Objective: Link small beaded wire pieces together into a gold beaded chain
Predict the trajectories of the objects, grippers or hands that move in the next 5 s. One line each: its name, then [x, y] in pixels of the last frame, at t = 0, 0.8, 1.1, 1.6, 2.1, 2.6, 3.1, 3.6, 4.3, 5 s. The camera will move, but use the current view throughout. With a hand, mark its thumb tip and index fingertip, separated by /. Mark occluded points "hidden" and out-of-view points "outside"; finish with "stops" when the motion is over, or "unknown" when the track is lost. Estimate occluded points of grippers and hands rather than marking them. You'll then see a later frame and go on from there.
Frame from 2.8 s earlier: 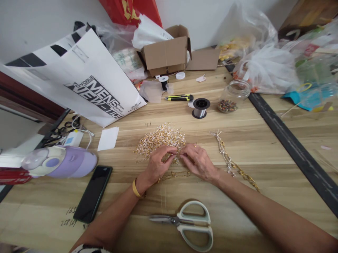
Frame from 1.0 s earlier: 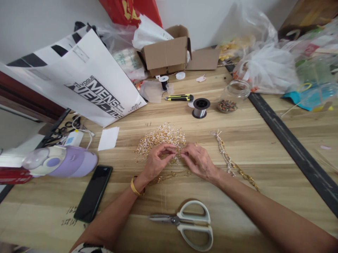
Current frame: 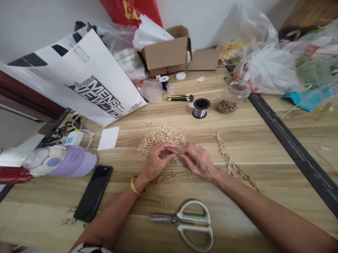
left hand: [176, 155]/[176, 148] [176, 156]/[176, 148] [178, 155]/[176, 154] [178, 154]/[177, 154] [179, 154]/[178, 154] [179, 155]/[178, 154] [178, 154]/[178, 155] [180, 154]/[179, 156] [179, 157]/[178, 156] [178, 155]/[178, 152]

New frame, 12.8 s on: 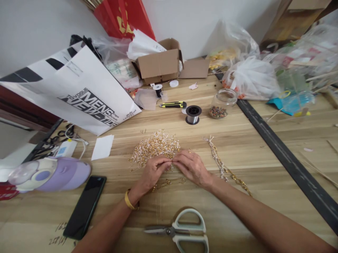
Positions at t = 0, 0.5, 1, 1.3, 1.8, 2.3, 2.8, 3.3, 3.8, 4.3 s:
left hand: [172, 162]/[173, 167] [172, 162]/[173, 169] [171, 164]/[173, 167] [171, 162]/[173, 165] [170, 163]/[173, 164] [171, 164]/[173, 165] [170, 163]/[171, 167] [168, 161]/[169, 163] [169, 163]/[171, 163] [167, 161]/[167, 164]

